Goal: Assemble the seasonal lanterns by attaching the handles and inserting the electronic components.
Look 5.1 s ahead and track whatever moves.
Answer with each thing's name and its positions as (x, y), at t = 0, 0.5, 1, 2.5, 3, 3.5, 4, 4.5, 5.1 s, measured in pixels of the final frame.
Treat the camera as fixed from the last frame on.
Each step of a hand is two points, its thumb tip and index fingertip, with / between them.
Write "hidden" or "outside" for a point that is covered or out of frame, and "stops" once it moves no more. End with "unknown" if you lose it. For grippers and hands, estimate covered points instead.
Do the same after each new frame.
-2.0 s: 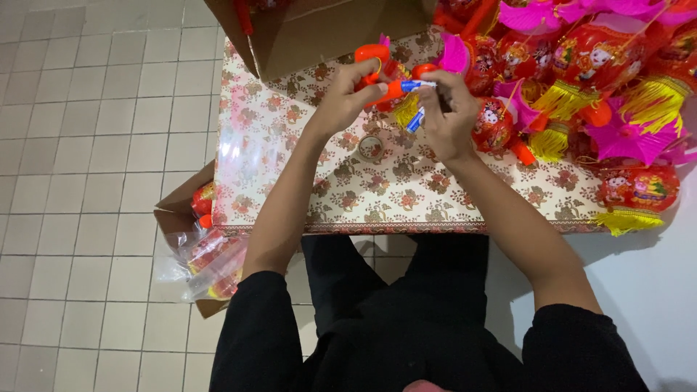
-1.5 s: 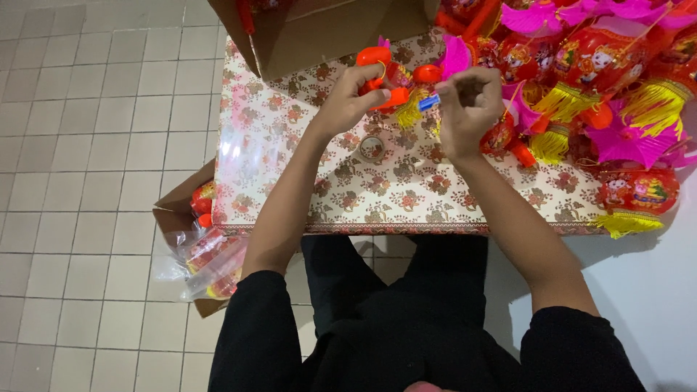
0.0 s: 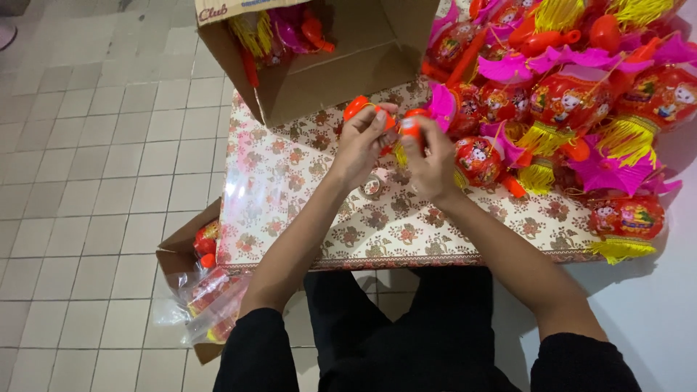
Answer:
red lantern with pink roof and yellow tassel: (383, 140) (383, 140) (383, 140) (383, 140) (383, 140) (383, 140) (386, 136) (394, 132) (370, 121)
orange plastic lantern handle: (409, 130) (405, 134) (399, 124) (400, 131) (402, 135) (406, 141) (410, 133) (436, 115) (424, 115)
left hand: (384, 113)/(397, 112) (399, 121)/(395, 126) (404, 121)/(408, 116) (398, 114)/(396, 111) (402, 121)/(407, 107) (409, 131)/(411, 117) (388, 109)/(372, 135) (357, 141)/(367, 107) (359, 96)/(360, 105)
right hand: (399, 137)/(404, 122) (397, 139)/(405, 124) (402, 135)/(404, 122) (414, 127)/(405, 126) (409, 126)/(392, 127) (409, 133)/(401, 151) (418, 123)/(402, 144) (448, 110)/(418, 127) (431, 112)/(409, 107)

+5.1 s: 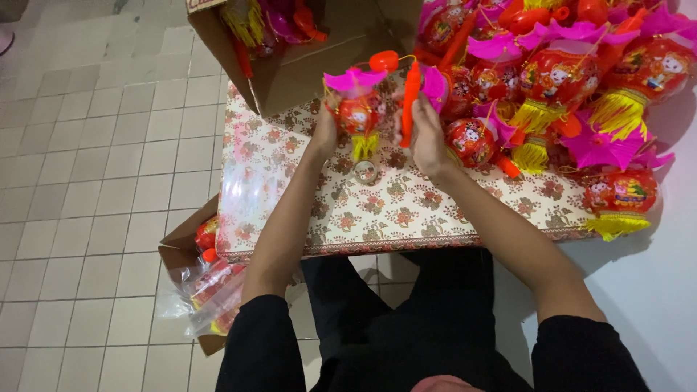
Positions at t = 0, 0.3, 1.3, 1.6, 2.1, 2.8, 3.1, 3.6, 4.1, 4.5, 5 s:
red lantern with pink roof and yellow tassel: (357, 111) (354, 110) (324, 98) (317, 91) (305, 102) stops
orange plastic lantern handle: (411, 103) (400, 106) (394, 105) (387, 113) (387, 119) (384, 124) (386, 122) (389, 122) (382, 123) (388, 124) (388, 124)
left hand: (347, 87)/(349, 97) (334, 83)/(348, 90) (343, 101)/(322, 85) (314, 102)/(314, 66) (382, 113)/(388, 85) (379, 120)/(377, 112) (388, 117)/(379, 118) (386, 116)/(374, 125) (381, 122)/(373, 123) (382, 120)/(373, 122) (386, 119)/(379, 114)
right hand: (417, 100)/(396, 97) (404, 111)/(403, 100) (397, 111)/(387, 109) (395, 113)/(377, 115) (395, 114)/(389, 132) (392, 120)/(389, 137) (393, 121)/(390, 123) (392, 118)/(391, 112) (382, 126)/(376, 136) (385, 126)/(388, 115) (395, 117)/(388, 123)

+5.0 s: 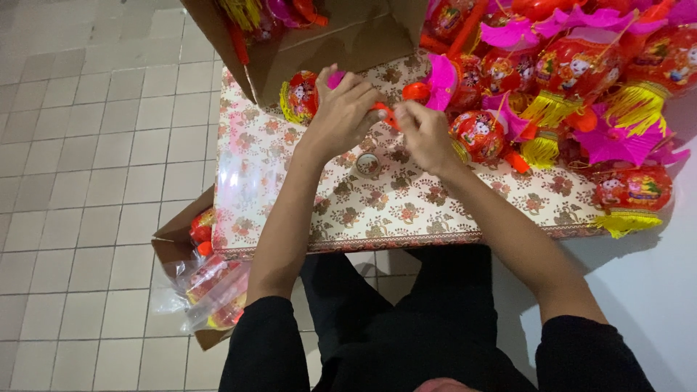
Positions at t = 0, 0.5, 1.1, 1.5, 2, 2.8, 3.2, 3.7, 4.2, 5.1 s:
orange plastic lantern handle: (390, 117) (391, 117) (388, 119) (386, 117) (382, 116) (384, 120) (386, 121) (389, 126) (384, 141) (386, 137)
blue and white battery: hidden hidden hidden hidden hidden hidden hidden (376, 120) (369, 137) (358, 167)
left hand: (388, 112)/(381, 106) (383, 117)/(383, 108) (383, 111)/(377, 108) (381, 115)/(376, 106) (379, 113)/(374, 105) (387, 111)/(372, 111) (382, 114)/(380, 109) (352, 76)/(348, 94) (353, 76)/(352, 82) (353, 79)/(351, 81)
right hand: (398, 110)/(390, 116) (383, 123)/(388, 108) (382, 127)/(386, 108) (385, 119)/(384, 102) (377, 122)/(379, 106) (383, 126)/(393, 116) (379, 127)/(389, 116) (378, 129)/(379, 113) (391, 170)/(361, 157) (387, 164)/(360, 160)

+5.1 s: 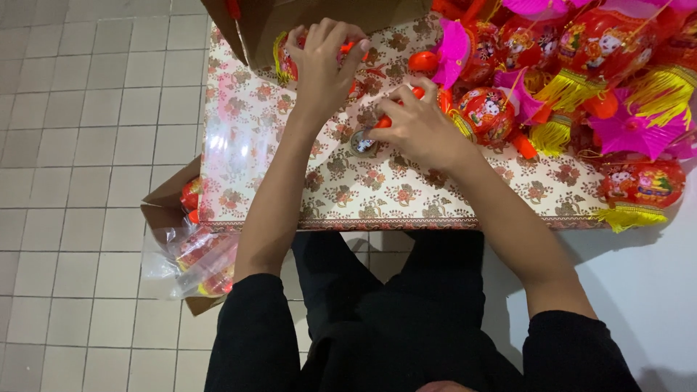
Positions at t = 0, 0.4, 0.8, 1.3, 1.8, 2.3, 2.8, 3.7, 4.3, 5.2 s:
orange plastic lantern handle: (396, 111) (394, 112) (407, 101) (410, 80) (405, 81) (410, 88) (408, 81) (401, 68) (402, 68) (397, 80)
left hand: (366, 41)/(363, 43) (365, 43)/(364, 47) (372, 44)/(370, 45) (404, 72)/(402, 69) (404, 86)/(406, 69) (403, 81)/(410, 52) (393, 72)/(404, 41) (380, 51)/(379, 26) (385, 52)/(383, 27) (390, 65)/(401, 35)
right hand: (395, 141)/(367, 135) (396, 133)/(361, 142) (396, 117)/(377, 102) (401, 85)/(410, 67) (404, 87)/(410, 74) (398, 94)/(410, 76) (399, 89)/(413, 62) (442, 70)/(441, 56) (409, 80)/(421, 57) (409, 79)/(410, 106)

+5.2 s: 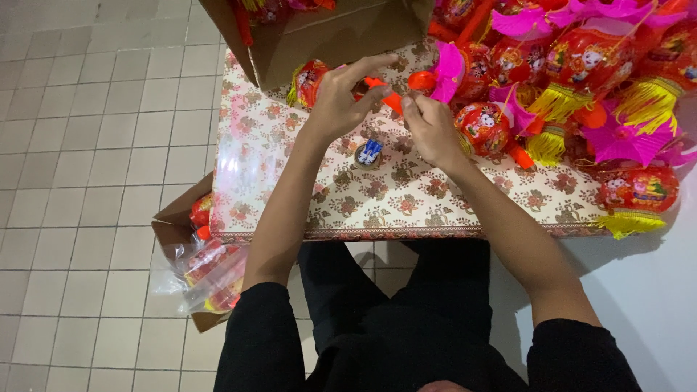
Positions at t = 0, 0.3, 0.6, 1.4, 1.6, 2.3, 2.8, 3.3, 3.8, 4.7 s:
red lantern with pink roof and yellow tassel: (313, 84) (328, 87) (333, 83) (381, 83) (391, 84) (414, 88) (413, 95) (419, 93) (423, 89) (421, 101)
orange plastic lantern handle: (392, 100) (401, 76) (408, 72) (419, 65) (417, 71) hidden hidden hidden hidden hidden
left hand: (386, 87)/(395, 60) (314, 59)/(329, 29) (350, 91)/(333, 56) (359, 57)/(376, 63) (374, 64)/(382, 68) (416, 96)/(393, 59) (399, 80)/(400, 68) (412, 93)/(400, 60) (425, 104)/(407, 53) (395, 87)/(386, 113)
right hand: (404, 99)/(406, 123) (413, 91)/(406, 82) (407, 97)/(410, 75) (403, 104)/(429, 58) (411, 99)/(424, 56) (439, 78)/(439, 60) (425, 89)/(420, 67) (445, 77)/(431, 62) (456, 75)/(440, 60) (454, 94)/(444, 75)

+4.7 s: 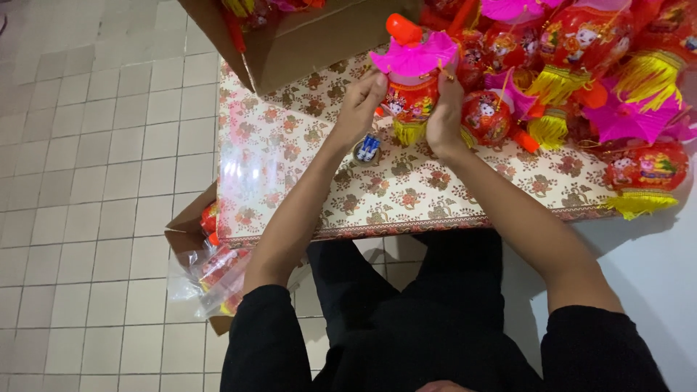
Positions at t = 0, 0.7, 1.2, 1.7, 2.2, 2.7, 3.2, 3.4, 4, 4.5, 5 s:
red lantern with pink roof and yellow tassel: (412, 94) (422, 74) (406, 88) (388, 85) (375, 74) (387, 73) (380, 70) (384, 69) (387, 73) (385, 73) (362, 69)
orange plastic lantern handle: hidden hidden hidden (411, 93) (405, 80) hidden hidden hidden hidden hidden hidden
left hand: (385, 81)/(379, 108) (395, 80)/(397, 45) (390, 93)/(391, 63) (360, 75)/(372, 60) (346, 65)/(355, 53) (368, 75)/(362, 58) (370, 72)/(357, 55) (373, 75)/(359, 55) (391, 79)/(366, 56) (384, 78)/(358, 56) (331, 67)/(336, 46)
right hand: (448, 83)/(438, 65) (455, 80)/(453, 49) (420, 95)/(419, 102) (412, 91)/(402, 77) (410, 86)/(415, 61) (394, 98)/(402, 93) (393, 95)/(406, 82) (403, 92)/(406, 92) (405, 87)/(410, 67) (398, 94)/(402, 98) (398, 102)/(400, 96)

